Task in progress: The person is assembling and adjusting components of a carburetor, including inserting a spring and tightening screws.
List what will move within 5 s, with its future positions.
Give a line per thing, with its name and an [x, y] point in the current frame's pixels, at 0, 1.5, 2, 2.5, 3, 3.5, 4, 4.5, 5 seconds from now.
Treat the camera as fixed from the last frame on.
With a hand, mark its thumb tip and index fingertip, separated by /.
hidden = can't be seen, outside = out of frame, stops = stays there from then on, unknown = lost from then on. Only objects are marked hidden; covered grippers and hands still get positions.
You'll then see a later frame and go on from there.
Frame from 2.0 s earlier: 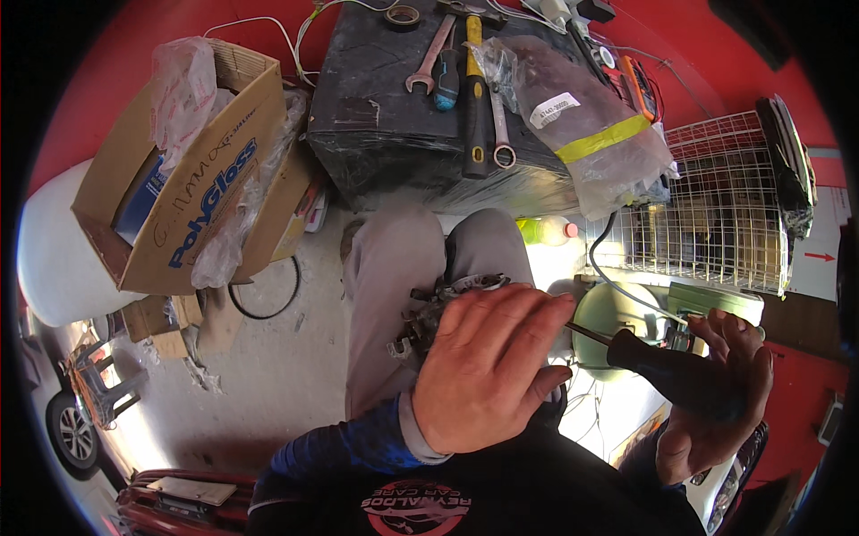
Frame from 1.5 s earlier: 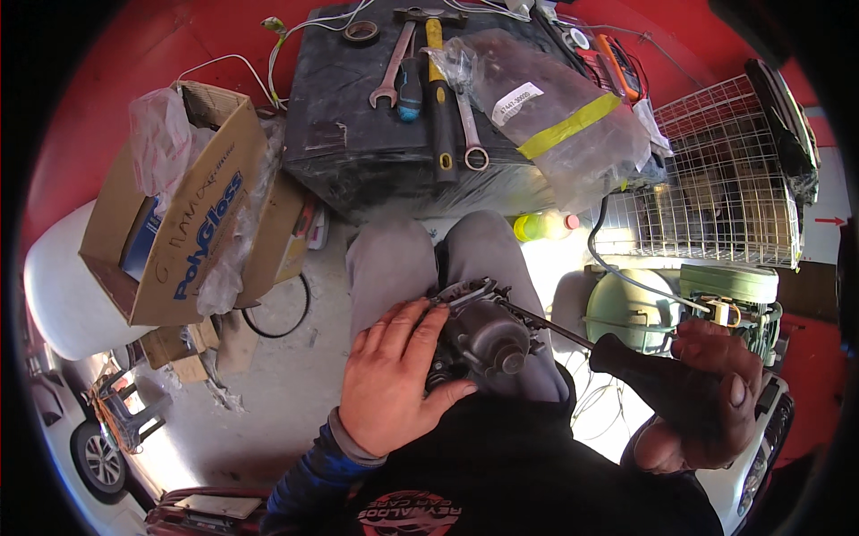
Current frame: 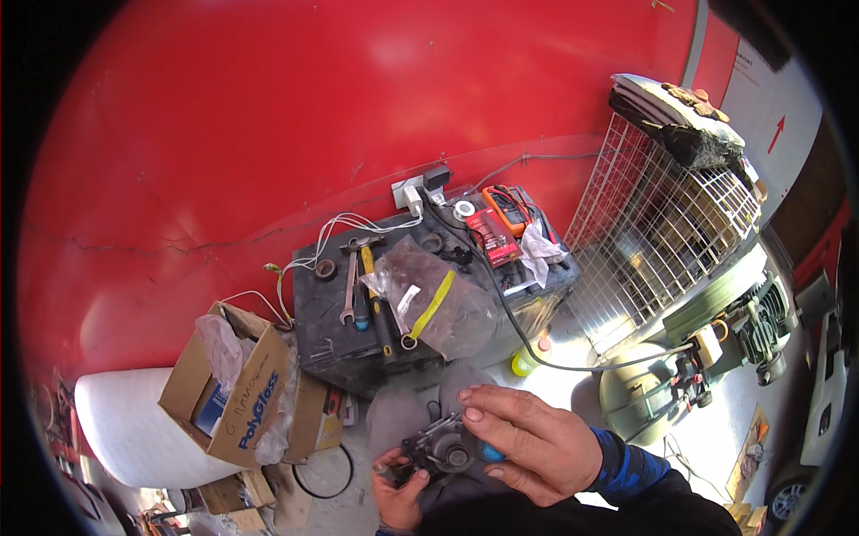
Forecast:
metal carburetor: [438, 449] [441, 446] [444, 442] [437, 443] [453, 423] [457, 430] [449, 447] stops
long screwdriver with black and blue handle: [482, 446] [491, 466] [486, 442] [479, 447] [481, 488] [534, 389] [518, 417] [513, 427] [518, 426]
left hand: [428, 475]/[400, 451] [434, 468]/[415, 456] [431, 461]/[411, 450] [430, 461]/[408, 443] outside/[513, 501] [543, 464]/[523, 430] [573, 514]/[545, 436] [569, 491]/[546, 458] [568, 489]/[559, 460]
right hand: [469, 479]/[461, 421] outside/[534, 508] [515, 514]/[525, 491] [495, 516]/[505, 498] [442, 472]/[449, 448] [390, 486]/[381, 472] [412, 483]/[420, 457] [408, 488]/[411, 472] [407, 484]/[407, 475]

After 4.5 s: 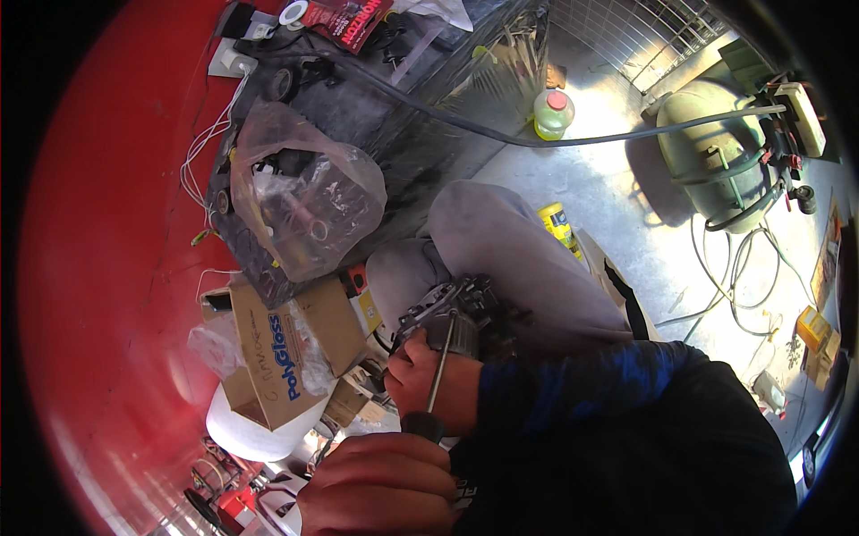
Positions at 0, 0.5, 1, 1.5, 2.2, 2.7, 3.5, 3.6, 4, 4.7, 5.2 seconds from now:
metal carburetor: [454, 316] [455, 312] [460, 316] [459, 314] [459, 314] [464, 327] [437, 350] [438, 348] [446, 328] [449, 331] [420, 355]
long screwdriver with black and blue handle: [423, 425] [441, 413] [433, 444] [457, 433] [469, 410] [289, 477] outside [293, 534] [291, 511] [291, 514] outside
left hand: outside outside outside outside outside/[511, 531] outside outside/[302, 528] outside/[304, 522] outside/[307, 485] outside/[297, 483] outside
right hand: [412, 406]/[412, 382] [407, 404]/[408, 389] [430, 419]/[427, 395] [432, 410]/[434, 398] [425, 410]/[421, 393] [455, 418]/[429, 398] [477, 374]/[434, 330] [476, 369]/[432, 324] [466, 357]/[428, 303] [458, 364]/[427, 305] [451, 375]/[420, 329]

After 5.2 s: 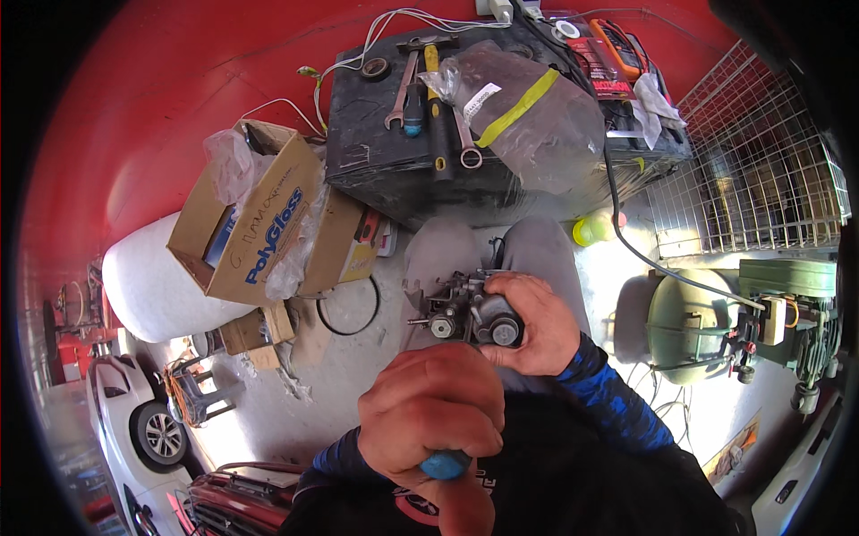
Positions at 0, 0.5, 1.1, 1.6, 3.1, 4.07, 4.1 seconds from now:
metal carburetor: [472, 311] [473, 307] [476, 310] [480, 305] [473, 303] [616, 323] [619, 323]
long screwdriver with black and blue handle: [444, 458] [481, 343] [484, 343] [481, 341] [492, 342] [334, 156] [339, 156]
left hand: outside/[498, 438] [447, 519]/[467, 440] outside/[475, 429] [542, 490]/[507, 437] [551, 474]/[531, 431] [304, 161]/[296, 171] [311, 163]/[301, 174]
right hand: [484, 344]/[494, 289] [479, 345]/[484, 291] [478, 349]/[479, 297] [483, 357]/[479, 303] [483, 354]/[476, 306] [682, 323]/[674, 282] [685, 322]/[677, 285]

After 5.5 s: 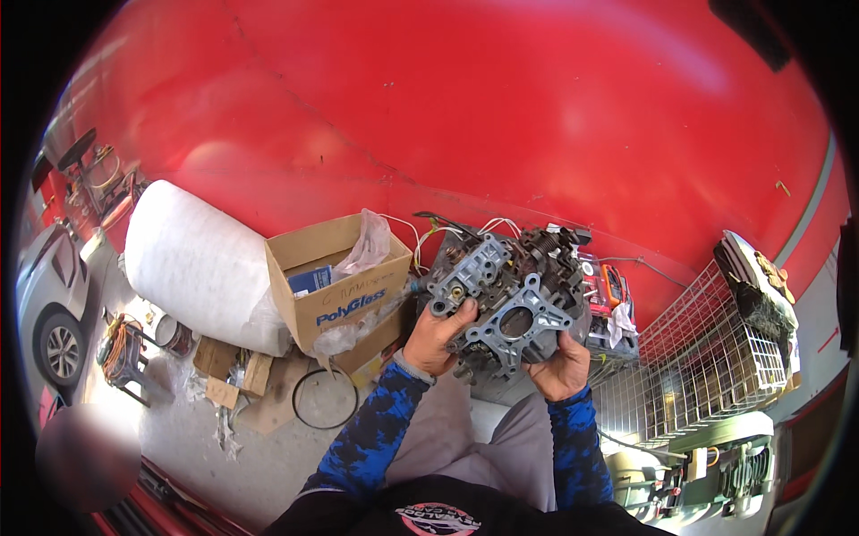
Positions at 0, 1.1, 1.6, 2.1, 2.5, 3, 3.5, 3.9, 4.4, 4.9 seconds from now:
metal carburetor: [510, 297] [562, 358] [557, 373] [530, 346] [496, 328] [479, 326] [476, 330] [475, 338] [486, 389] [486, 412]
left hand: [477, 306]/[483, 282] [520, 378]/[563, 314] [527, 393]/[575, 342] [514, 358]/[528, 279] [482, 319]/[476, 256] [458, 307]/[456, 267] [457, 311]/[456, 275] [457, 320]/[457, 280] [475, 367]/[481, 345] [473, 387]/[476, 395]

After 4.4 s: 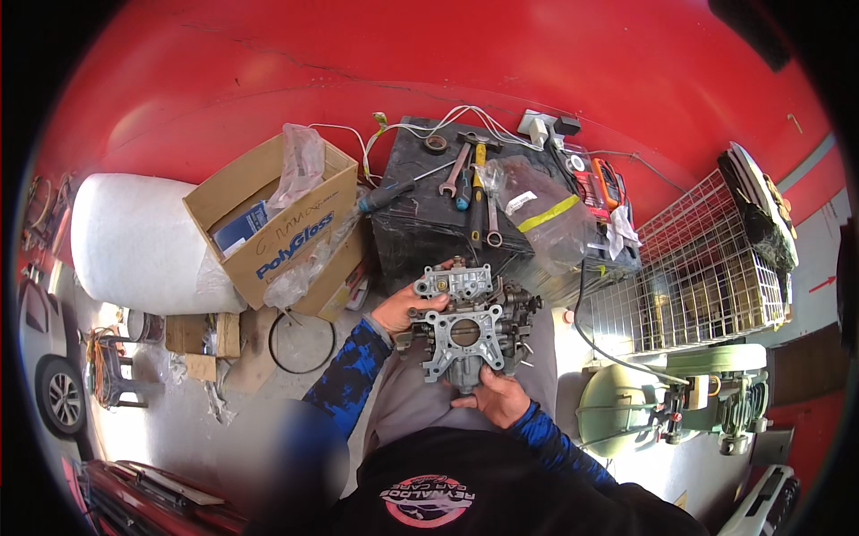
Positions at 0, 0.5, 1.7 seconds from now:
metal carburetor: [467, 322] [471, 345] [443, 338]
left hand: [450, 298]/[453, 265] [450, 318]/[456, 324] [423, 319]/[431, 316]
right hand: [488, 366]/[464, 354] [489, 388]/[463, 386] [513, 291]/[481, 306]

